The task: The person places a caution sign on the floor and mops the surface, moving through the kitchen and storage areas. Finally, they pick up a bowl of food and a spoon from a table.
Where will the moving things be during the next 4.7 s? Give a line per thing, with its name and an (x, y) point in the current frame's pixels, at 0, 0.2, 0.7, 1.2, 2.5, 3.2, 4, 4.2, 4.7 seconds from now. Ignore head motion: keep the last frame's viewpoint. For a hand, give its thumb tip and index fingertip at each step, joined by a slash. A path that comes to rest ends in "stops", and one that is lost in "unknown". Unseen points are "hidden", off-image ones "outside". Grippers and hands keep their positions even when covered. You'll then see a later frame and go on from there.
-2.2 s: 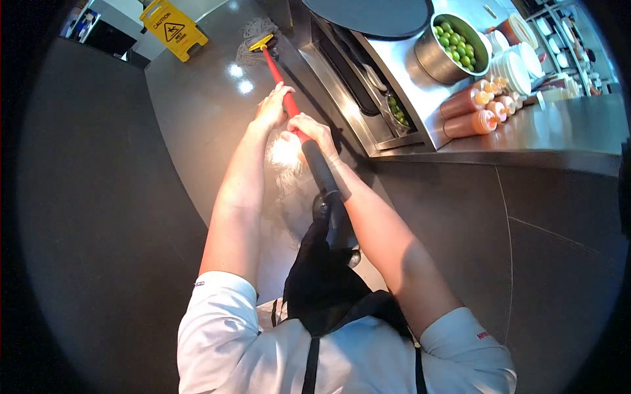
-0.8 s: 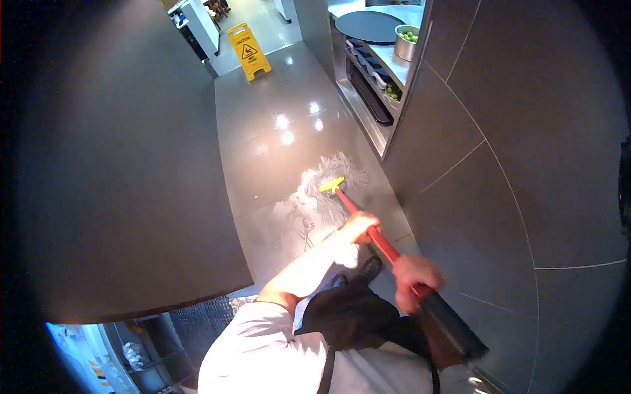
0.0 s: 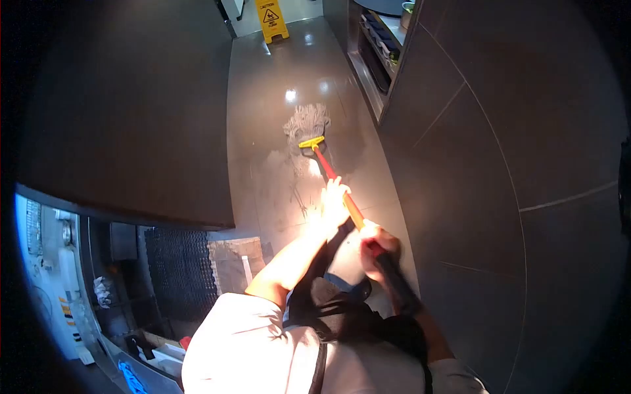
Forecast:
red-handled string mop: (347, 200) (394, 252) (353, 238) (267, 158) (229, 173) (224, 219) (327, 308) (386, 354) (422, 295)
left hand: (350, 201)/(348, 193) (389, 247)/(384, 238) (356, 223)/(348, 227) (289, 181)/(285, 174) (244, 178)/(239, 165) (271, 221)/(262, 223) (331, 281)/(323, 278) (384, 323)/(379, 319) (416, 273)/(410, 272)
right hand: (356, 238)/(366, 241) (434, 301)/(442, 298) (396, 303)/(404, 293) (278, 209)/(283, 205) (223, 198)/(224, 194) (242, 270)/(245, 263) (346, 357)/(349, 359) outside (443, 360)/(443, 358)

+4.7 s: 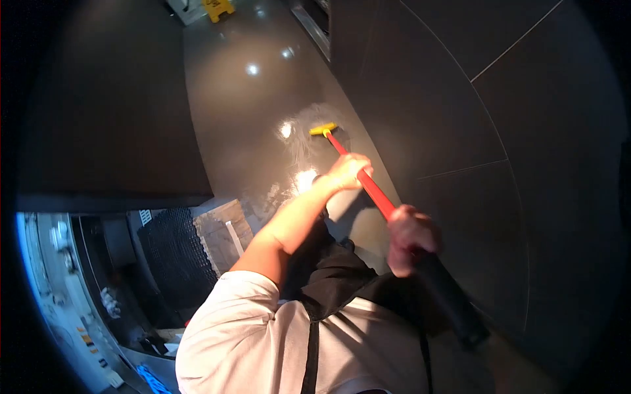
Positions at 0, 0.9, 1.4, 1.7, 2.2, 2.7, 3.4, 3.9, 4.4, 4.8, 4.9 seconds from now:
red-handled string mop: (367, 181) (389, 130) (464, 291) (464, 305) (413, 227) (337, 159) (494, 211) (420, 339) (411, 345) (447, 324) (449, 325)
left hand: (370, 172)/(363, 172) (370, 153)/(381, 127) (439, 285)/(441, 278) (440, 292)/(443, 288) (396, 224)/(394, 218) (330, 151)/(332, 143) (457, 211)/(450, 206) (413, 284)/(399, 286) (403, 283)/(396, 282) (425, 277)/(418, 280) (427, 277)/(419, 280)
right hand: (395, 242)/(400, 245) (411, 168)/(423, 166) (525, 356)/(522, 353) (517, 367)/(515, 365) (464, 295)/(452, 293) (345, 191)/(352, 189) (587, 216)/(578, 230) outside outside (489, 389)/(492, 377) (491, 389)/(493, 377)

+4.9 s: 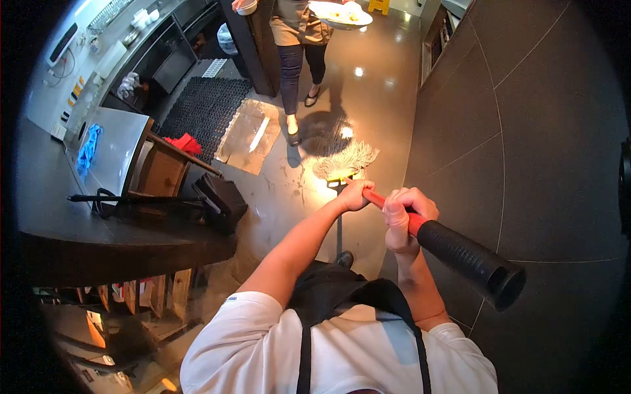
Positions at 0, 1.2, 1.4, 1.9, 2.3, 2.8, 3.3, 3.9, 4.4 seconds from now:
red-handled string mop: (373, 197) (387, 188) (384, 195) (354, 123) (318, 70) (341, 89) (425, 121) (400, 192) (374, 207)
left hand: (373, 198)/(367, 196) (383, 193)/(381, 193) (381, 196)/(376, 196) (363, 136)/(355, 138) (320, 82)/(322, 77) (337, 89)/(339, 90) (417, 143)/(405, 138) (398, 203)/(389, 195) (379, 217)/(373, 210)
right hand: (390, 199)/(394, 210) (413, 198)/(418, 203) (426, 215)/(424, 216) (382, 104)/(388, 117) (315, 65)/(317, 67) (342, 89)/(350, 91) (458, 91)/(461, 104) (463, 187)/(453, 198) (425, 232)/(415, 237)

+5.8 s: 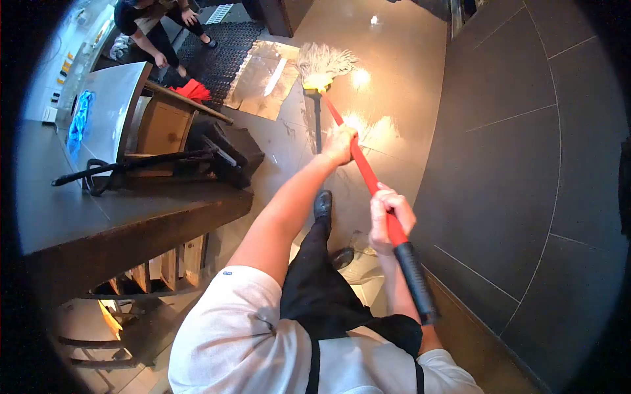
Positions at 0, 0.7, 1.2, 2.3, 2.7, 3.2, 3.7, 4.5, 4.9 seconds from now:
red-handled string mop: (357, 154) (398, 277) (378, 172) (436, 290) (438, 200) (420, 128) (410, 285) (408, 293) (379, 286)
left hand: (360, 148)/(354, 141) (397, 251)/(387, 241) (382, 165)/(373, 160) (420, 268)/(416, 258) (430, 196)/(425, 188) (404, 137)/(420, 124) (393, 273)/(409, 266) (403, 271)/(407, 268) (374, 262)/(384, 257)
right hand: (377, 199)/(382, 207) outside/(465, 374) (451, 253)/(438, 256) outside/(509, 379) (508, 313)/(501, 296) (412, 154)/(419, 154) (403, 340)/(406, 345) (395, 351)/(394, 352) (354, 341)/(360, 343)

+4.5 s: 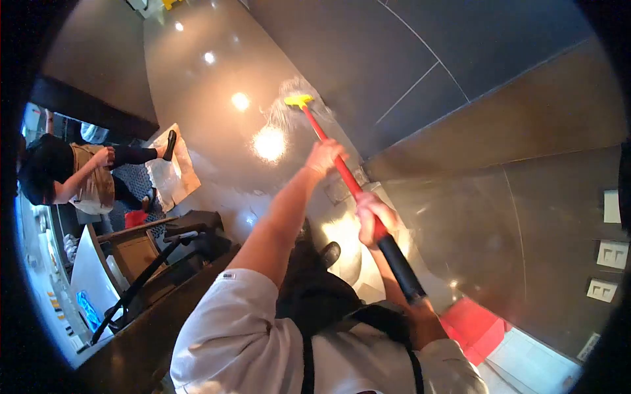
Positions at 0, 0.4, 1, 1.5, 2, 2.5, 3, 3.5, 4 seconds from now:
red-handled string mop: (341, 165) (322, 187) (379, 284) (367, 287) (370, 280) (346, 277) (246, 198) (202, 120) (182, 51)
left hand: (340, 162)/(340, 157) (318, 182)/(319, 170) (372, 256)/(364, 254) (365, 256)/(355, 252) (367, 252)/(357, 247) (348, 245)/(341, 241) (274, 192)/(272, 185) (228, 129)/(225, 127) (203, 64)/(200, 64)
right hand: (364, 209)/(366, 211) (337, 241)/(342, 237) (446, 345)/(435, 333) (427, 366)/(419, 342) (429, 354)/(421, 334) (399, 369)/(394, 343) (225, 293)/(240, 253) (157, 142)/(174, 128) (155, 39)/(161, 37)

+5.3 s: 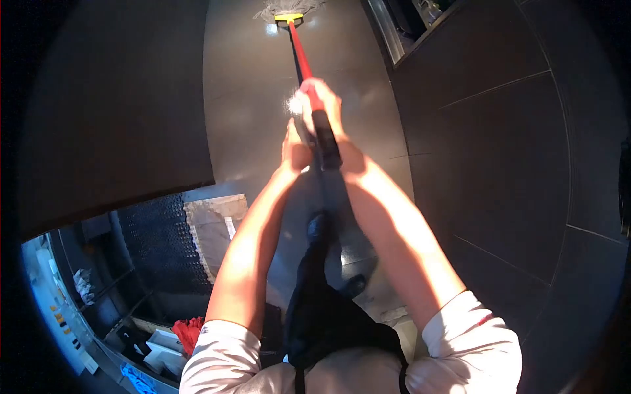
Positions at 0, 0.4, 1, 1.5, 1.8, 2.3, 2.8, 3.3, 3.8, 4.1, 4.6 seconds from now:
red-handled string mop: (302, 61) (373, 239) outside outside outside outside outside outside outside outside outside
left hand: (310, 133)/(291, 116) (374, 204)/(368, 203) (411, 374)/(401, 375) (342, 366)/(341, 366) outside outside outside outside outside outside outside
right hand: (301, 93)/(305, 88) (385, 314)/(393, 307) outside outside outside outside outside outside outside outside outside

